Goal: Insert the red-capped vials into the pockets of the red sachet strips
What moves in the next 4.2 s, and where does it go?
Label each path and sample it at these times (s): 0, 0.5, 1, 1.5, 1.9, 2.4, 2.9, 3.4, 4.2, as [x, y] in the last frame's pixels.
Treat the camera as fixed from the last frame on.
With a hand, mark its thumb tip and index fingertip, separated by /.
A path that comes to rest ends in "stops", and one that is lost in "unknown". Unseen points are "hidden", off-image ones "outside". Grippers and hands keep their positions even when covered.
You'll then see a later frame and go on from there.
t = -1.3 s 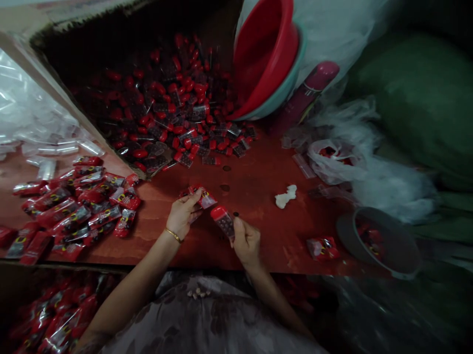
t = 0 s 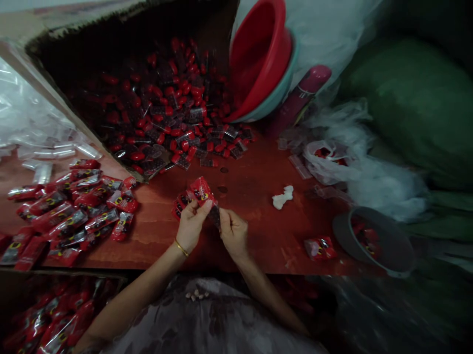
red printed sachet sleeve: [202, 191] [203, 193] [209, 195] [202, 193] [193, 192] [171, 193] hidden hidden hidden
red-capped clear vial: [214, 213] [214, 212] [220, 212] [211, 204] [199, 204] [176, 200] hidden hidden hidden
red-capped clear vial: hidden hidden hidden hidden hidden hidden hidden [205, 169] [234, 226]
left hand: [212, 202]/[211, 200] [209, 202]/[214, 205] [221, 207]/[222, 207] [210, 199]/[213, 199] [202, 193]/[208, 193] [176, 192]/[181, 193] [116, 191]/[127, 184] [199, 182]/[203, 168] [237, 229]/[242, 222]
right hand: [222, 211]/[216, 222] [223, 211]/[215, 217] [227, 208]/[217, 217] [217, 200]/[210, 209] [199, 212]/[201, 215] [186, 199]/[193, 199] [177, 155]/[180, 149] [210, 174]/[209, 175] [232, 207]/[224, 212]

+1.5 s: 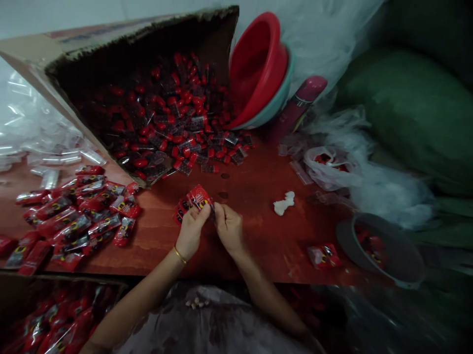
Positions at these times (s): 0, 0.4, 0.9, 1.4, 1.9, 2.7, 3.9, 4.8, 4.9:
red printed sachet sleeve: [202, 199] [194, 197] [172, 199] hidden hidden hidden hidden hidden hidden
red-capped clear vial: [211, 209] [200, 210] [178, 206] hidden hidden hidden hidden hidden hidden
red-capped clear vial: hidden hidden hidden hidden [205, 175] [234, 232] [223, 209] [231, 214] [231, 214]
red printed sachet sleeve: hidden hidden hidden hidden hidden hidden [191, 210] [203, 202] [200, 204]
left hand: [210, 204]/[213, 205] [202, 198]/[208, 199] [177, 197]/[182, 198] [119, 196]/[129, 189] [200, 188]/[203, 174] [237, 235]/[242, 228] [192, 214]/[193, 207] unknown
right hand: [217, 206]/[210, 214] [199, 217]/[201, 220] [187, 204]/[193, 204] [179, 161]/[181, 155] [210, 180]/[209, 181] [233, 213]/[225, 217] [217, 214]/[215, 208] [209, 210]/[205, 214] [210, 210]/[208, 220]

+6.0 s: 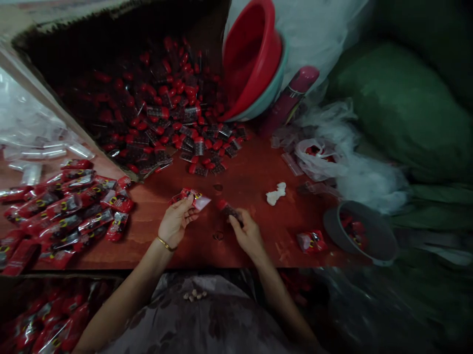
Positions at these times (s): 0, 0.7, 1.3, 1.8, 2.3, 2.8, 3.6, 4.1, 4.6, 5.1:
red-capped clear vial: [228, 210] [221, 219] [216, 210] [206, 200] [177, 198] hidden hidden hidden hidden hidden
red printed sachet sleeve: [196, 200] [203, 199] [203, 193] [195, 191] [170, 194] hidden hidden hidden hidden hidden
red printed sachet sleeve: hidden hidden hidden hidden hidden [181, 203] [197, 192] [194, 188] [199, 181] [194, 171]
left hand: [195, 196]/[194, 200] [210, 207]/[206, 206] [214, 203]/[213, 203] [202, 199]/[205, 202] [184, 196]/[185, 201] [142, 186]/[152, 185] [196, 203]/[192, 188] [197, 193]/[197, 196] [191, 194]/[182, 183] [195, 186]/[193, 187]
right hand: [232, 218]/[230, 213] [230, 222]/[226, 225] [214, 215]/[211, 213] [203, 206]/[202, 206] [182, 202]/[184, 209] [216, 179]/[219, 168] [202, 200]/[199, 208] [202, 194]/[203, 208] [210, 183]/[209, 198] [202, 185]/[201, 198]

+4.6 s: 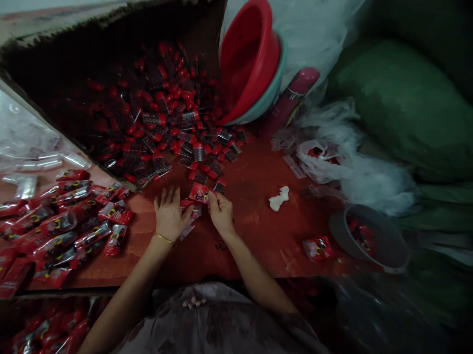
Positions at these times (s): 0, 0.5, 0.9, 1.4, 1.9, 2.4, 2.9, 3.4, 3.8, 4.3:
red printed sachet sleeve: [200, 193] [194, 184] stops
red-capped clear vial: [220, 187] [220, 187] [220, 187] [221, 190] [227, 220] [221, 233] [221, 220] [209, 220] [209, 223] [209, 217]
red printed sachet sleeve: hidden [192, 188] [190, 190] [190, 196] [196, 203] [203, 213] [204, 206] [195, 203] [197, 206] [200, 206]
left hand: [192, 204]/[181, 192] [195, 196]/[193, 196] [199, 196]/[197, 198] [194, 193]/[192, 198] [200, 200]/[196, 207] [212, 208]/[205, 223] [216, 219]/[214, 215] [209, 211]/[213, 210] [210, 215]/[216, 211] [210, 218]/[214, 217]
right hand: [210, 192]/[210, 207] [202, 195]/[202, 208] [202, 196]/[199, 208] [221, 195]/[227, 185] [232, 224]/[224, 218] [228, 234]/[218, 232] [223, 226]/[217, 220] [210, 226]/[204, 222] [209, 228]/[203, 225] [212, 222]/[206, 219]

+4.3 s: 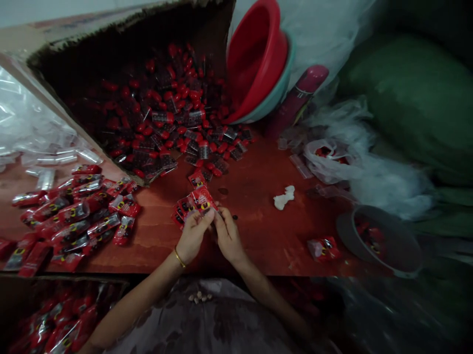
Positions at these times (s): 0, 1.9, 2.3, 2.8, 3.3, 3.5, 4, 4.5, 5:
red printed sachet sleeve: [197, 179] [198, 196] [186, 197] [171, 188] [189, 194] [202, 199] [215, 208] [205, 203] [207, 201]
red printed sachet sleeve: [205, 201] [147, 198] stops
red-capped clear vial: hidden [202, 173] [202, 173] [202, 172] [225, 197] [240, 206] [235, 226] [224, 219] [223, 216]
left hand: [214, 211]/[218, 211] [199, 198]/[201, 198] [194, 199]/[193, 198] [175, 186]/[173, 190] [191, 188]/[188, 194] [201, 191]/[199, 196] [214, 200]/[211, 202] [218, 210]/[213, 207] [217, 208]/[215, 216]
right hand: [216, 215]/[210, 213] [206, 200]/[205, 199] [199, 196]/[198, 207] [202, 180]/[206, 173] [229, 203]/[226, 196] [243, 216]/[239, 202] [241, 236]/[235, 225] [231, 230]/[222, 218] [225, 225]/[219, 212]

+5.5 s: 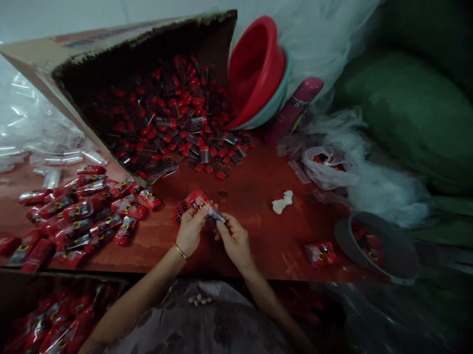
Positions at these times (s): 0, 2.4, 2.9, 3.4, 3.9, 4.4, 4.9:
red-capped clear vial: hidden [227, 208] [227, 208] [228, 215] [219, 230] [219, 231] [218, 223]
right hand: [217, 223]/[216, 214] [206, 206]/[205, 219] [221, 201]/[213, 201] [228, 220]/[229, 212] [227, 227]/[225, 230] [227, 228]/[224, 233] [222, 222]/[221, 224]

